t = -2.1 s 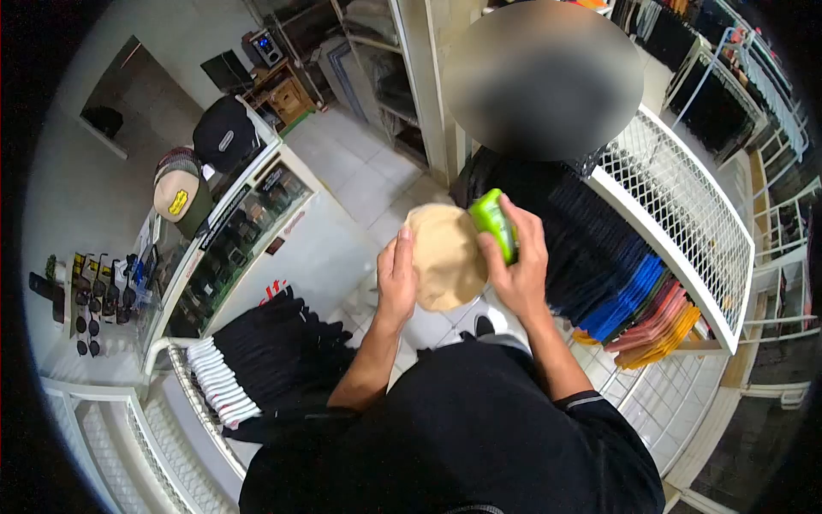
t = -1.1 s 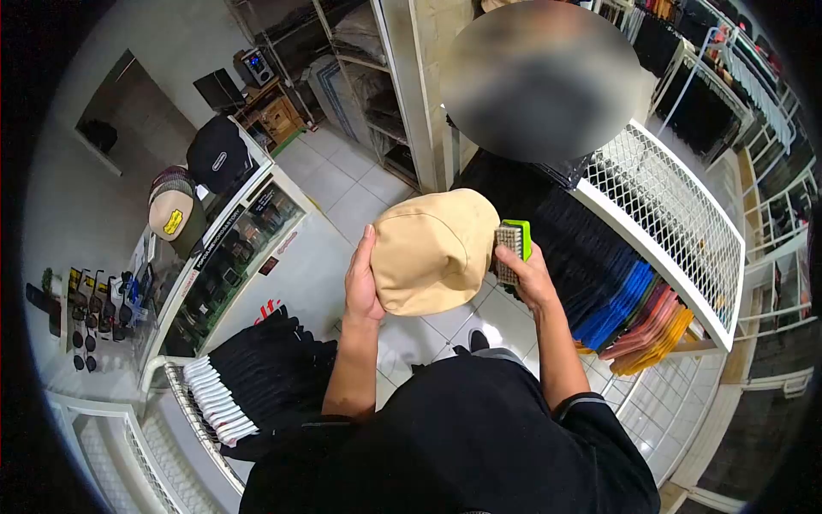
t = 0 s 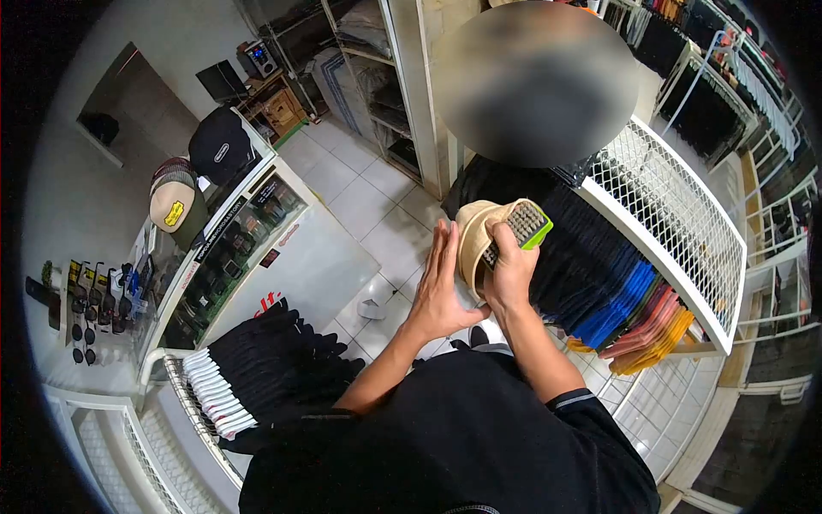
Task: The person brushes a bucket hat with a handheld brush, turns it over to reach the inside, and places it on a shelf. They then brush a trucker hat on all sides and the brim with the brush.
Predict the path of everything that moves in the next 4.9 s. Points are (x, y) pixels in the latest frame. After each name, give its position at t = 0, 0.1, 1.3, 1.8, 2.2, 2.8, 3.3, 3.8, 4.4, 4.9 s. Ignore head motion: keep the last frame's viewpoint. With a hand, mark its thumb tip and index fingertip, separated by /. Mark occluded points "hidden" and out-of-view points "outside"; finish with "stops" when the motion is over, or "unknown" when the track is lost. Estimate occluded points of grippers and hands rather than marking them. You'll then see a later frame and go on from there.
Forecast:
tan bucket hat: (483, 238) (481, 241) (460, 249) (477, 273) (466, 270) (480, 250) (515, 230) (631, 189) (578, 205) (484, 205)
green handheld brush: (524, 229) (524, 232) (519, 230) (527, 226) (517, 225) (544, 202) (597, 207) (693, 205) (610, 257) (527, 254)
left hand: (486, 306)/(451, 224) (483, 299)/(451, 224) (429, 256)/(422, 240) (450, 266)/(417, 230) (423, 250)/(413, 234) (437, 257)/(448, 254) (471, 219)/(462, 228) (589, 168)/(583, 164) (524, 185)/(520, 171) (447, 234)/(452, 225)
right hand: (493, 224)/(499, 214) (493, 225)/(499, 217) (498, 238)/(512, 214) (504, 242)/(505, 226) (501, 239)/(512, 212) (525, 211)/(514, 203) (575, 212)/(594, 194) (686, 195)/(707, 195) (615, 256)/(614, 230) (527, 252)/(538, 226)

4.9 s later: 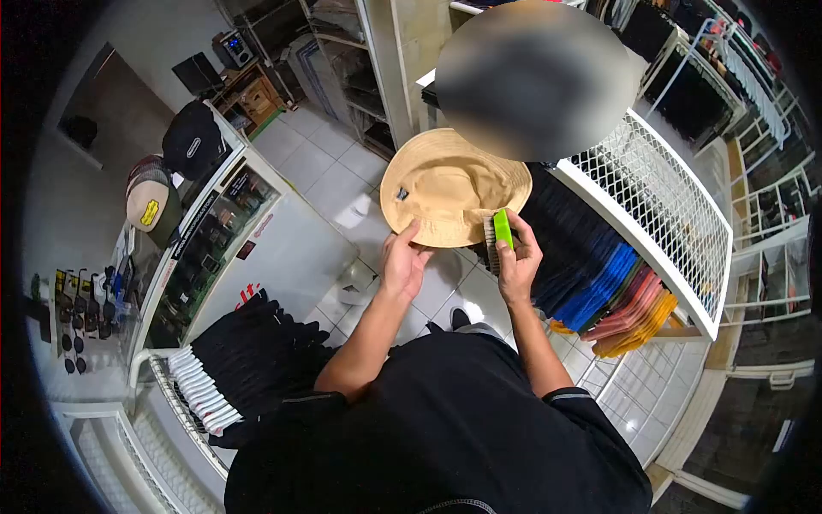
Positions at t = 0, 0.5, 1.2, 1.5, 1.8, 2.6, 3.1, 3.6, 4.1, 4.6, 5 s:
tan bucket hat: (453, 188) (433, 189) (414, 205) (403, 209) (392, 212) (402, 225) (419, 225) (395, 209) (398, 211) (381, 210) (370, 212)
green handheld brush: (498, 238) (476, 235) (434, 228) (413, 237) (415, 242) (434, 217) (445, 194) (443, 228) (412, 237) (436, 235) (428, 241)
left hand: (415, 219)/(421, 209) (389, 209)/(409, 200) (375, 218)/(394, 205) (370, 222)/(389, 209) (361, 226)/(382, 213) (376, 226)/(375, 216) (394, 236)/(402, 234) (359, 223)/(384, 211) (363, 226)/(387, 216) (347, 220)/(371, 212) (331, 221)/(354, 214)
right hand: (498, 236)/(510, 208) (474, 240)/(489, 216) (431, 242)/(444, 207) (418, 250)/(430, 211) (411, 258)/(422, 215) (426, 235)/(434, 199) (434, 209)/(448, 179) (436, 235)/(451, 203) (409, 251)/(419, 217) (429, 247)/(442, 218) (419, 256)/(434, 219)

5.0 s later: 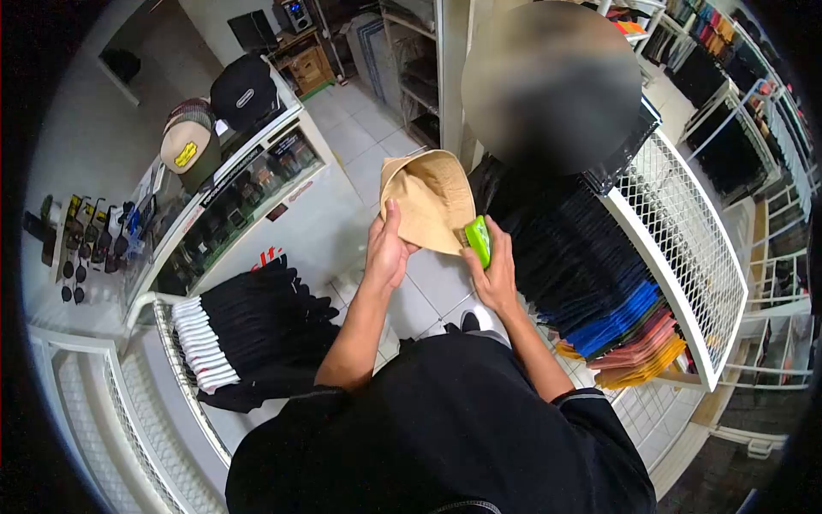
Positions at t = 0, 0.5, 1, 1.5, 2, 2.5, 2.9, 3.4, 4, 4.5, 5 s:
tan bucket hat: (428, 199) (433, 164) (420, 164) (420, 186) (420, 179) (429, 184) (445, 207) (449, 180) (440, 172) (448, 193) (444, 202)
green handheld brush: (478, 240) (463, 214) (493, 201) (492, 210) (491, 214) (499, 219) (495, 236) (476, 218) (508, 218) (495, 232) (484, 264)
left hand: (388, 200)/(410, 198) (432, 193)/(448, 196) (409, 190)/(436, 181) (412, 199)/(436, 191) (421, 201)/(441, 193) (423, 200)/(445, 195) (434, 200)/(452, 201) (447, 197)/(459, 197) (422, 186)/(441, 178) (429, 199)/(445, 198) (415, 174)/(430, 176)
right hand: (466, 253)/(488, 220) (466, 225)/(476, 185) (488, 209)/(507, 175) (484, 223)/(509, 185) (484, 223)/(503, 194) (495, 236)/(514, 204) (476, 259)/(521, 204) (476, 238)/(493, 192) (501, 232)/(525, 203) (491, 247)/(512, 210) (480, 286)/(492, 238)

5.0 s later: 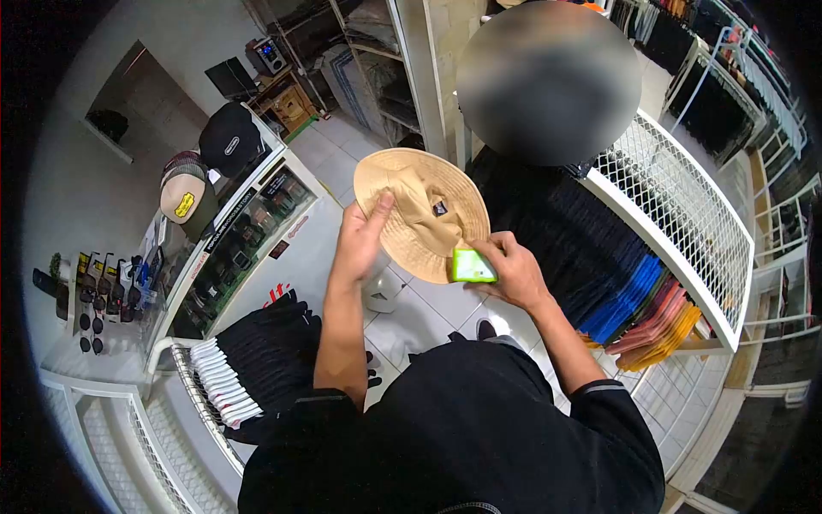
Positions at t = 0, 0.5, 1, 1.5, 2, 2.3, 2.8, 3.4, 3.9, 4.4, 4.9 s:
tan bucket hat: (421, 213) (441, 203) (433, 182) (420, 206) (401, 214) (416, 206) (420, 221) (416, 220) (497, 211) (545, 215) (534, 220)
green handheld brush: (473, 266) (454, 249) (444, 233) (469, 239) (475, 261) (447, 263) (431, 259) (477, 247) (641, 196) (672, 187) (672, 187)
left hand: (387, 192)/(404, 191) (433, 227)/(424, 212) (409, 226)/(426, 214) (388, 219)/(405, 198) (360, 210)/(373, 187) (374, 200)/(397, 184) (385, 228)/(399, 213) (371, 219)/(395, 201) (458, 186)/(482, 177) (524, 201)/(528, 176) (482, 203)/(487, 187)
right hand: (473, 288)/(475, 239) (463, 259)/(461, 229) (443, 246)/(463, 206) (464, 249)/(484, 219) (458, 284)/(486, 229) (452, 271)/(447, 238) (434, 275)/(441, 237) (468, 263)/(490, 225) (623, 201)/(648, 187) (616, 188)/(609, 178) (579, 216)/(591, 213)

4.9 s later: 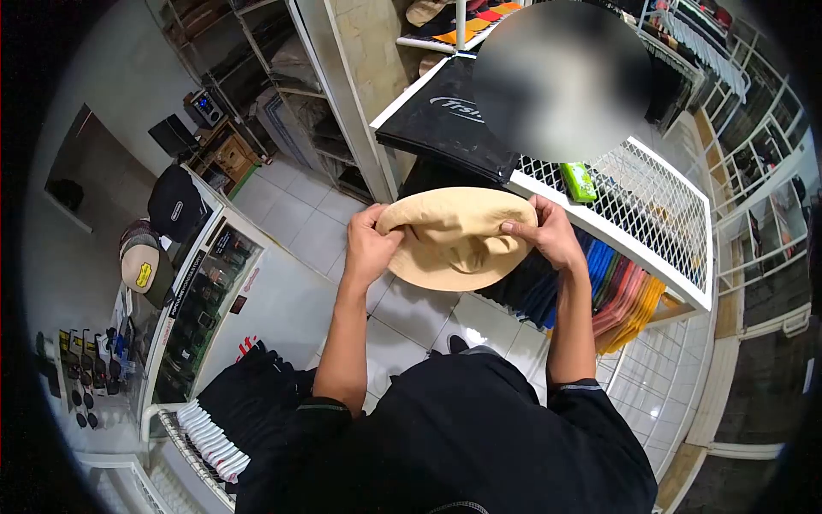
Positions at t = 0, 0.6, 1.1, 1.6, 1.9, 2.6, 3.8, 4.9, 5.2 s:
tan bucket hat: (457, 238) (494, 207) (528, 187) (525, 181) (542, 184) (521, 201) (492, 193) (307, 205) (258, 258)
green handheld brush: (578, 181) (578, 181) (600, 175) (616, 171) (534, 183) (501, 200) (608, 179) (592, 190) (592, 190)
left hand: (404, 231)/(406, 214) (444, 171)/(428, 168) (487, 137)/(479, 150) (478, 137)/(471, 151) (501, 143)/(497, 155) (502, 130)/(502, 132) (469, 122)/(466, 123) (293, 276)/(281, 266) (249, 314)/(234, 297)
right hand: (502, 224)/(515, 218) (551, 177)/(570, 182) (575, 186)/(588, 170) (609, 182)/(621, 169) (519, 204)/(528, 181) (483, 218)/(486, 191) (604, 184)/(619, 177) (359, 163)/(341, 149) (319, 246)/(298, 228)

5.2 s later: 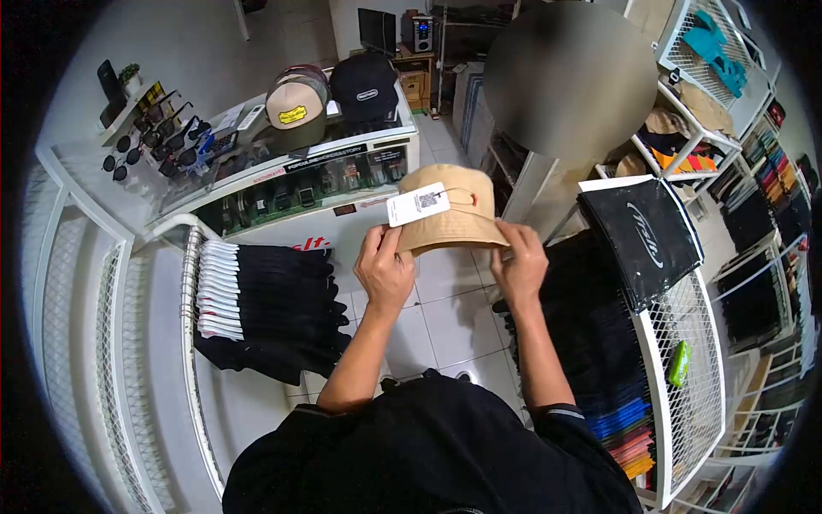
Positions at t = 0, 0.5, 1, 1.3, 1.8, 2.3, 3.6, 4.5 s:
tan bucket hat: (448, 211) (324, 198) (244, 245) (187, 228) (81, 256) (53, 304) (92, 366) hidden
left hand: (395, 245)/(400, 221) (280, 244)/(274, 226) (206, 270)/(201, 254) (158, 270)/(152, 261) (73, 326)/(74, 334) unknown
right hand: (499, 247)/(499, 220) (390, 223)/(386, 204) (292, 221)/(290, 212) (235, 188)/(222, 176) (122, 184)/(115, 191) (63, 223)/(61, 215) (92, 283)/(84, 297) unknown

